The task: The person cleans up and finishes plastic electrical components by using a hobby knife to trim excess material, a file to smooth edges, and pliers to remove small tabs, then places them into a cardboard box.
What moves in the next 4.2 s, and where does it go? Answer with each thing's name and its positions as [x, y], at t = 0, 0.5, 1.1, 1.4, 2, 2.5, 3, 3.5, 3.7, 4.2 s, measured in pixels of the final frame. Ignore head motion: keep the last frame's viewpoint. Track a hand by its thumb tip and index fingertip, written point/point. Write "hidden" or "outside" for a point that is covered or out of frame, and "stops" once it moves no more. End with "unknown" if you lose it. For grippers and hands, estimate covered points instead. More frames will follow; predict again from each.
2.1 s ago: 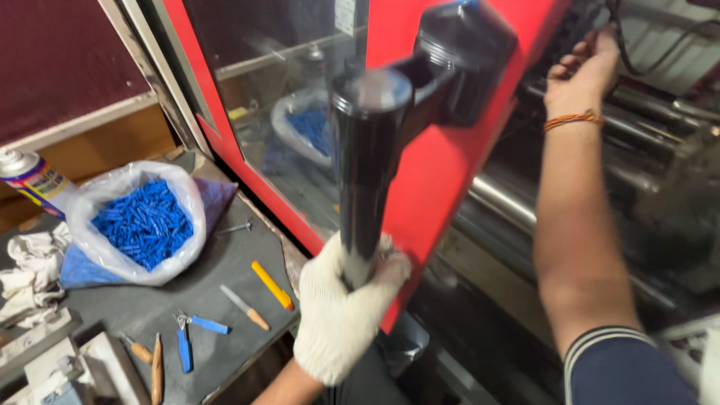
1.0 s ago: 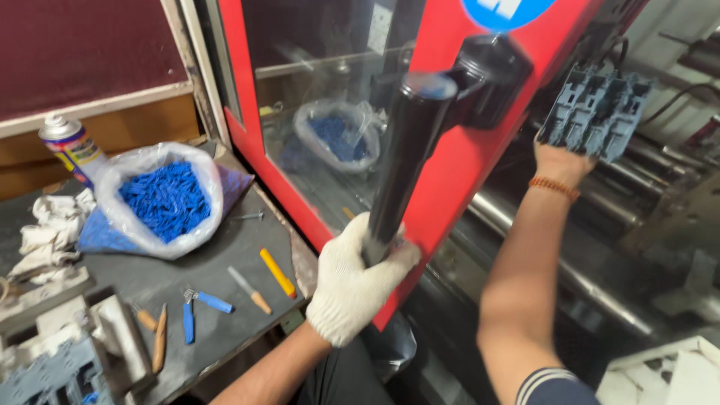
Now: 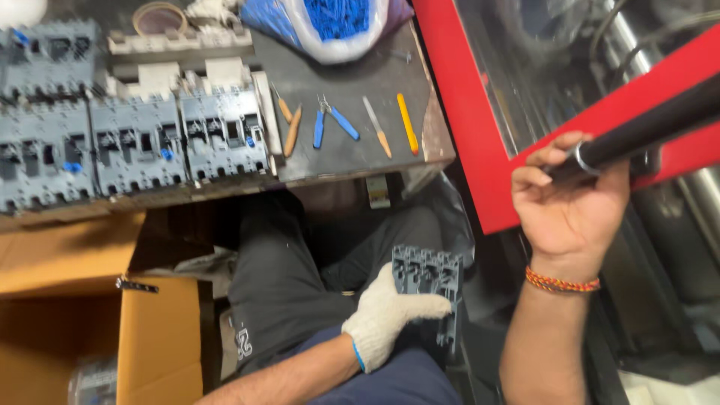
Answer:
red sliding machine door with black handle: [551, 90] [601, 157] [584, 186] [583, 177] [581, 162] stops
grey plastic breaker housing: [428, 290] [446, 291] [439, 276] [417, 257] [377, 237] [321, 242] [315, 239] [315, 240] [315, 238] [325, 227]
blue-handled cutting pliers: [331, 121] [331, 121] [331, 121] [331, 121] [331, 121] [331, 121] [331, 121] [331, 121] [342, 124] [379, 228]
left hand: [444, 306]/[430, 272] [461, 306]/[446, 273] [459, 299]/[434, 262] [435, 284]/[395, 239] [389, 266]/[348, 207] [302, 225]/[314, 212] [290, 225]/[308, 213] [290, 227]/[304, 219] [288, 223]/[303, 218] [312, 202]/[318, 194]
right hand: [632, 150]/[593, 157] outside/[695, 325] [683, 403]/[678, 397] unknown

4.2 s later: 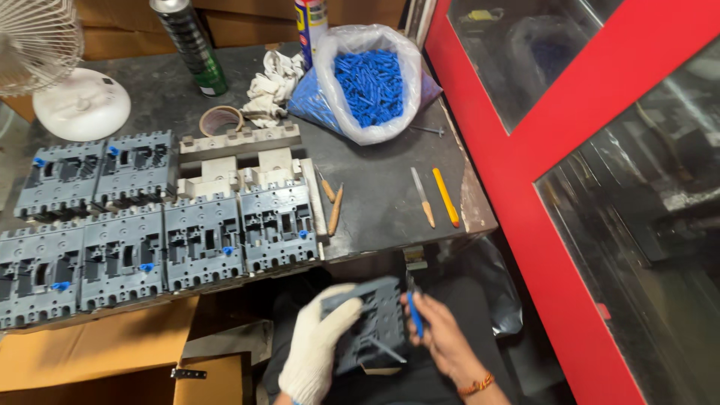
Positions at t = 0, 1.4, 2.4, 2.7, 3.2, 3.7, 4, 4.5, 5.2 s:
grey plastic breaker housing: [369, 326] [411, 198] [400, 213] [396, 208] [403, 213] [411, 211] stops
blue-handled cutting pliers: [414, 309] [410, 264] [392, 321] [390, 322] [391, 323] [413, 299] [413, 279] [414, 274] [467, 314]
left hand: [356, 302]/[360, 289] [434, 202]/[401, 198] [398, 230]/[391, 209] [412, 210]/[415, 166] [415, 219]/[408, 204] [423, 223]/[403, 206] [423, 226]/[399, 210] [427, 225]/[403, 207] [427, 220]/[402, 201]
right hand: [416, 297]/[403, 300] [413, 273]/[414, 237] [384, 335]/[391, 313] [381, 336]/[388, 316] [381, 335]/[389, 317] [398, 315]/[417, 282] [402, 286]/[422, 249] [400, 278]/[422, 242] [469, 299]/[464, 288]

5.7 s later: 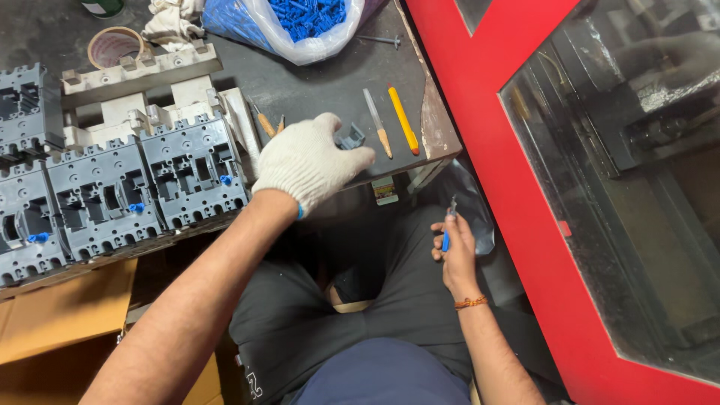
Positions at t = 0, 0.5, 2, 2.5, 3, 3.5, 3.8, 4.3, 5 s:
grey plastic breaker housing: [347, 142] [332, 250] [264, 293] [281, 279] [281, 275] [285, 278] [290, 269] [294, 262] [336, 202]
blue-handled cutting pliers: [448, 231] [424, 250] [349, 300] [341, 301] [341, 296] [368, 253] [342, 160] [300, 99] [300, 99]
flat file with wooden handle: [377, 123] [377, 123] [377, 123] [377, 123] [377, 123] [377, 123] [377, 123] [373, 116] [359, 259]
left hand: [365, 157]/[337, 132] [313, 239]/[316, 216] [244, 290]/[239, 271] [271, 281]/[260, 257] [279, 281]/[264, 256] [266, 274]/[266, 263] [265, 264]/[269, 260] [267, 261]/[272, 255] [344, 217]/[340, 192]
right hand: [451, 217]/[445, 212] [410, 256]/[416, 236] [350, 314]/[350, 269] [343, 313]/[341, 265] [345, 308]/[343, 264] [364, 267]/[370, 223] [332, 174]/[350, 138] [372, 126]/[385, 119] [369, 255]/[367, 266]

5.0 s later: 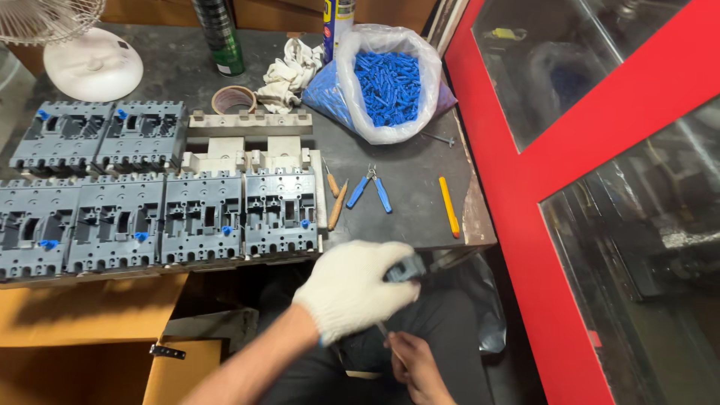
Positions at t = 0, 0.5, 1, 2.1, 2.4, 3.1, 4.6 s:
grey plastic breaker housing: [399, 273] [425, 209] [426, 207] [427, 208] [426, 205] [431, 214] [419, 227]
flat file with wooden handle: [385, 333] [413, 288] [414, 257] [413, 249] [406, 276] [392, 318] [387, 317]
left hand: [407, 289]/[403, 266] [432, 223]/[418, 213] [432, 224]/[412, 219] [433, 226]/[412, 220] [432, 224]/[410, 216] [438, 231]/[443, 177] [413, 235]/[424, 207]
right hand: [395, 332]/[390, 342] [418, 301]/[416, 321] [417, 264]/[414, 288] [412, 247]/[411, 270] [413, 287]/[413, 312] [392, 320]/[394, 342] [389, 321]/[391, 343]

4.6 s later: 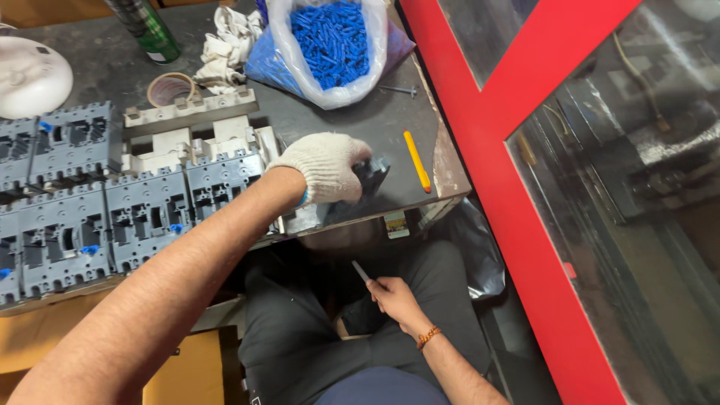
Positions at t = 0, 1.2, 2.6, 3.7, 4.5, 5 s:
grey plastic breaker housing: [362, 180] [370, 166] [368, 164] [303, 325] [308, 323] [319, 323]
flat file with wooden handle: [364, 277] [359, 225] [361, 261] [393, 238] [375, 180] [375, 180]
yellow hobby knife: [417, 161] [417, 161] [417, 161] [417, 161] [407, 151] [403, 309]
left hand: [356, 190]/[365, 158] [395, 178]/[365, 176] [391, 180]/[363, 173] [263, 302]/[290, 293] [270, 302]/[292, 289] [271, 304]/[301, 291]
right hand: [368, 280]/[375, 300] [361, 226]/[366, 252] [371, 270]/[379, 293] [392, 251]/[390, 256] [405, 154]/[411, 156] [390, 316]/[385, 315]

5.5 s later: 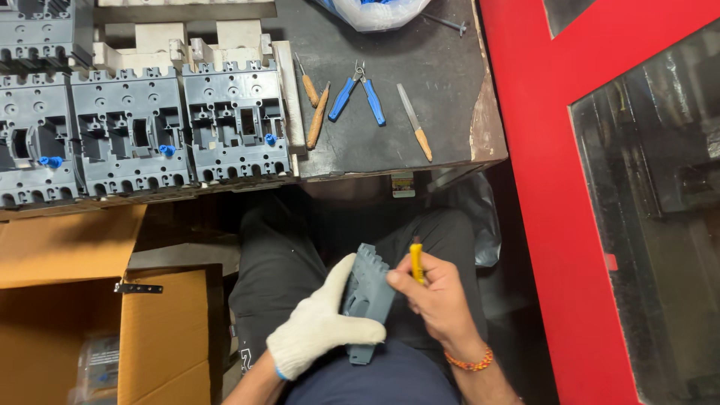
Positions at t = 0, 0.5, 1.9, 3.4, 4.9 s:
grey plastic breaker housing: [367, 299] [303, 256] [301, 258] [341, 320] [331, 280]
yellow hobby knife: [417, 264] [378, 276] [362, 282] [356, 293] [354, 305]
left hand: [367, 324]/[358, 264] [293, 269]/[324, 239] [289, 270]/[320, 234] [320, 271]/[367, 294] [356, 347]/[348, 268]
right hand: [397, 273]/[401, 279] [382, 279]/[377, 265] [369, 286]/[372, 278] [374, 306]/[363, 299] [370, 322]/[370, 308]

